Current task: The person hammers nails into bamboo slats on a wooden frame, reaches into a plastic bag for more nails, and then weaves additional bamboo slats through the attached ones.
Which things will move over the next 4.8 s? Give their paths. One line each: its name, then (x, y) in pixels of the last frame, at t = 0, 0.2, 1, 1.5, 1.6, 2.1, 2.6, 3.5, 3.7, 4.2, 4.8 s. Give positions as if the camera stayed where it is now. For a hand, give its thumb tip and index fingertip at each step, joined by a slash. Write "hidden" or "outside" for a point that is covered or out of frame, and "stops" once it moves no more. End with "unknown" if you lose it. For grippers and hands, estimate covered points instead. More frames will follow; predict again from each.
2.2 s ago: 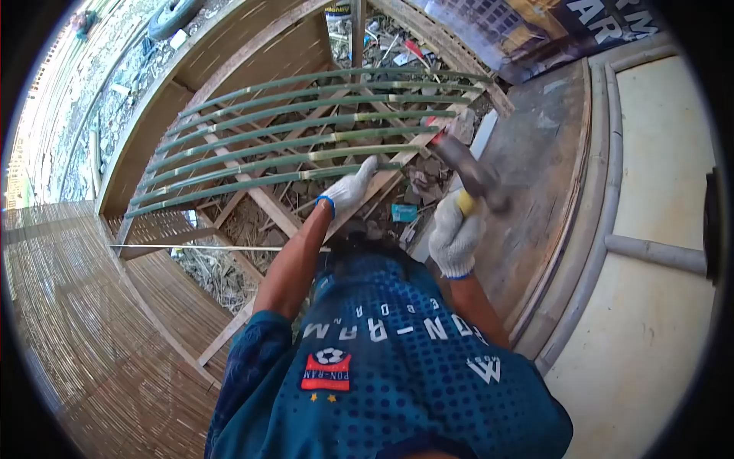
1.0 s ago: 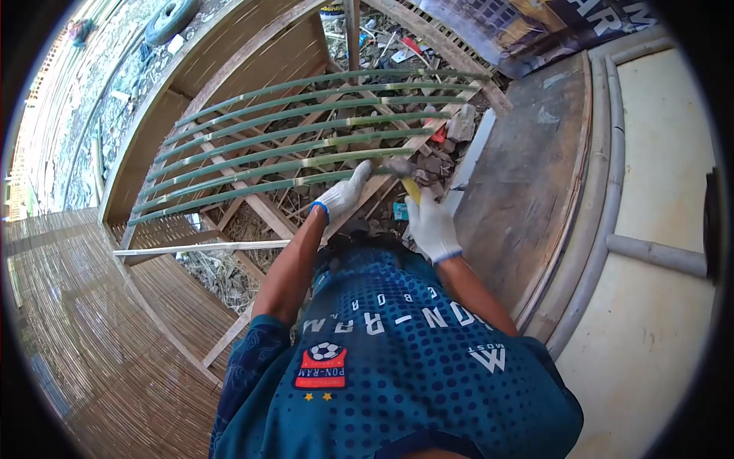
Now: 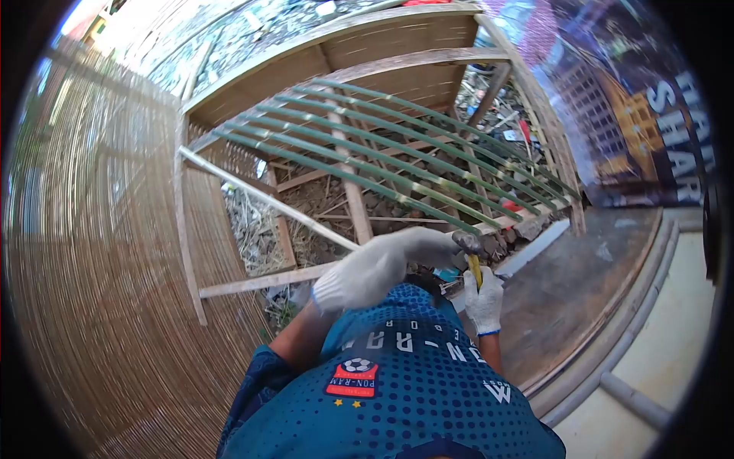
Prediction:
yellow-handled hammer: (474, 264) (435, 248) (344, 248) (382, 224) (394, 221) (425, 235) (467, 257) (465, 246) (463, 244) (468, 243) (473, 245)
green bamboo slat with pale underside: (270, 201) (270, 201) (264, 204) (283, 192) (280, 190) (285, 186) (315, 191) (299, 177) (300, 177) (312, 182) (322, 184)
left hand: (412, 258)/(449, 250) outside/(483, 379) (311, 270)/(308, 261) (279, 221)/(271, 207) (286, 205)/(278, 183) (283, 190)/(287, 180) (295, 189)/(300, 178) (298, 182)/(302, 174) (299, 181)/(303, 173) stops
right hand: (468, 272)/(474, 271) (441, 258)/(448, 253) (373, 262)/(379, 251) (419, 244)/(426, 237) (428, 244)/(435, 236) (434, 251)/(447, 243) (459, 254)/(462, 260) (461, 242)/(467, 248) stops

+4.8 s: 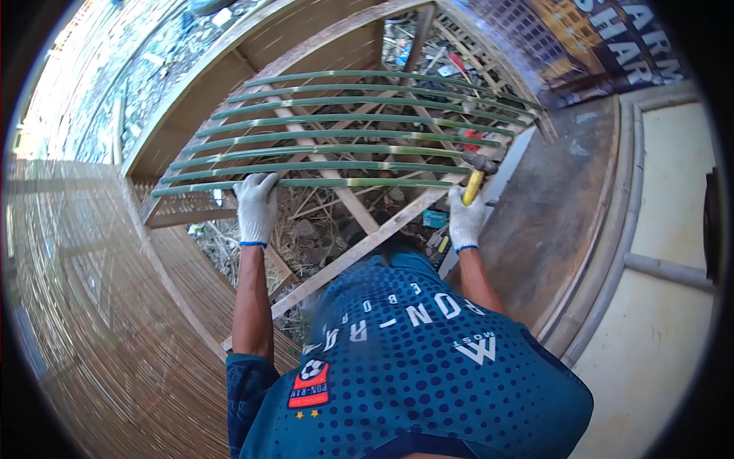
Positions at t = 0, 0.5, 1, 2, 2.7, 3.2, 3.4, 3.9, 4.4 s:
yellow-handled hammer: (474, 184) (482, 188) (310, 319) (299, 318) (296, 324) stops
green bamboo slat with pale underside: (300, 182) (270, 188) (235, 239) hidden hidden hidden hidden hidden hidden
left hand: (274, 188)/(277, 175) (267, 195)/(261, 176) (281, 295)/(261, 296) (307, 316)/(304, 317) (313, 295)/(309, 299) (303, 307)/(301, 307) (300, 310)/(298, 309) (309, 309)/(309, 308) (308, 309)/(307, 308)
right hand: (454, 188)/(458, 192) (469, 185)/(471, 186) (361, 255)/(366, 249) (315, 285)/(317, 274) (309, 284)/(306, 283) (300, 292)/(297, 293) (296, 296)/(297, 294) (293, 295)/(292, 295) (291, 302)/(290, 300)

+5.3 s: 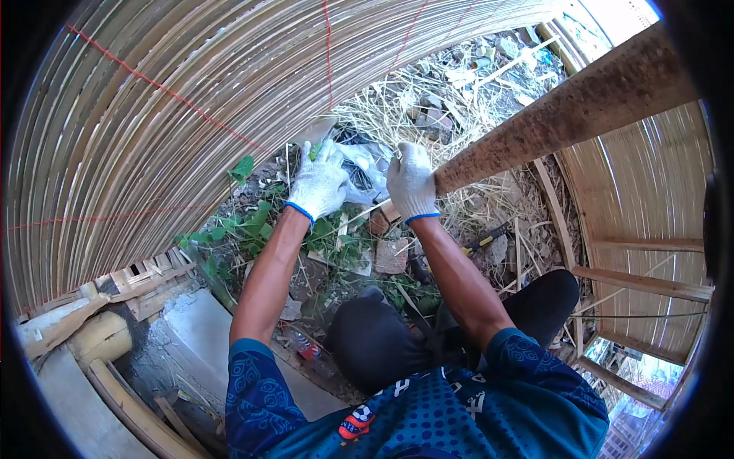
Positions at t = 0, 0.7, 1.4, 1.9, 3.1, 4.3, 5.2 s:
yellow-handled hammer: (456, 255) (456, 255) (456, 255) (456, 255) (456, 255) (456, 255) (475, 312)
clear plastic bag of nails: (361, 173) (362, 166) (366, 163) (361, 163) (357, 158) (368, 169) (368, 169)
left hand: (340, 191)/(340, 186) (354, 182)/(354, 160) (364, 190)/(354, 172) (366, 185)/(354, 164) (363, 171)/(358, 170) (373, 196)/(375, 195) unknown
right hand: (397, 156)/(401, 148) (376, 161)/(371, 154) (376, 161)/(376, 160) (369, 159)/(370, 155) (371, 168)/(367, 173) (382, 200)/(386, 201) (447, 320)/(451, 312)

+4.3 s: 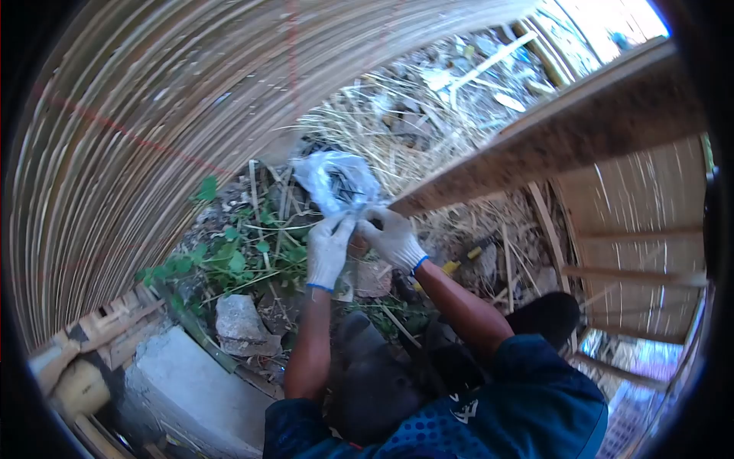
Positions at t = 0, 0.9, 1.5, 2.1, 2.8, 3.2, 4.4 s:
yellow-handled hammer: (451, 267) (446, 323) hidden hidden hidden hidden hidden
right hand: (361, 221)/(365, 220) (445, 350)/(448, 339) unknown

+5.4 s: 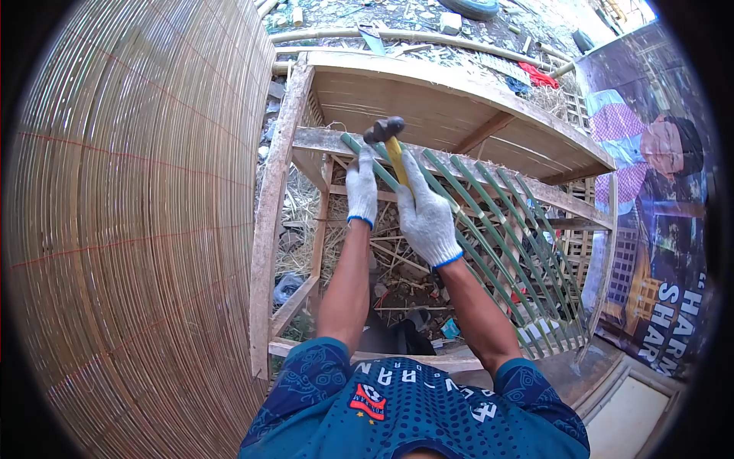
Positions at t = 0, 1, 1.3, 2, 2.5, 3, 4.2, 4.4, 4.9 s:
yellow-handled hammer: (395, 153) (362, 144) (365, 137) (366, 120) (447, 215) (524, 306) (534, 387) (546, 388) (542, 377)
green bamboo slat with pale underside: (458, 238) (443, 239) (443, 236) (445, 232) (425, 218) (425, 218) (454, 260) stops
left hand: (362, 151)/(373, 157) (366, 149)/(374, 154) (367, 151)/(376, 158) (364, 147)/(375, 158) (361, 196)/(368, 192) (502, 316)/(507, 291) (536, 358)/(538, 354) stops
right hand: (402, 191)/(410, 154) (376, 183)/(376, 144) (378, 178)/(379, 138) (369, 167)/(380, 125) (439, 245)/(446, 237) (502, 327)/(508, 323) (526, 396)/(528, 393) (538, 398)/(548, 389) (534, 389)/(544, 379)

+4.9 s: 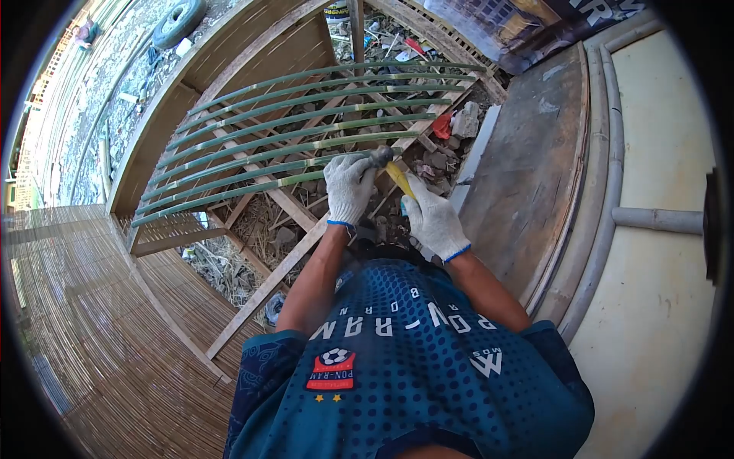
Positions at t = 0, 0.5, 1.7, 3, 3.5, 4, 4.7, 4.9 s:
yellow-handled hammer: (398, 176) (423, 181) (427, 199) (450, 188) (432, 200) (432, 187) (414, 177) (412, 176)
left hand: (374, 167)/(372, 161) (376, 171)/(372, 161) (357, 175)/(357, 165) (358, 178)/(357, 162) (363, 196)/(355, 161) (353, 186)/(351, 165) stops
right hand: (408, 197)/(411, 174) (425, 203)/(432, 182) (430, 221)/(435, 203) (440, 197)/(442, 198) (425, 212)/(431, 215) (424, 202)/(423, 195) (419, 194)/(422, 182) (419, 192)/(421, 178)

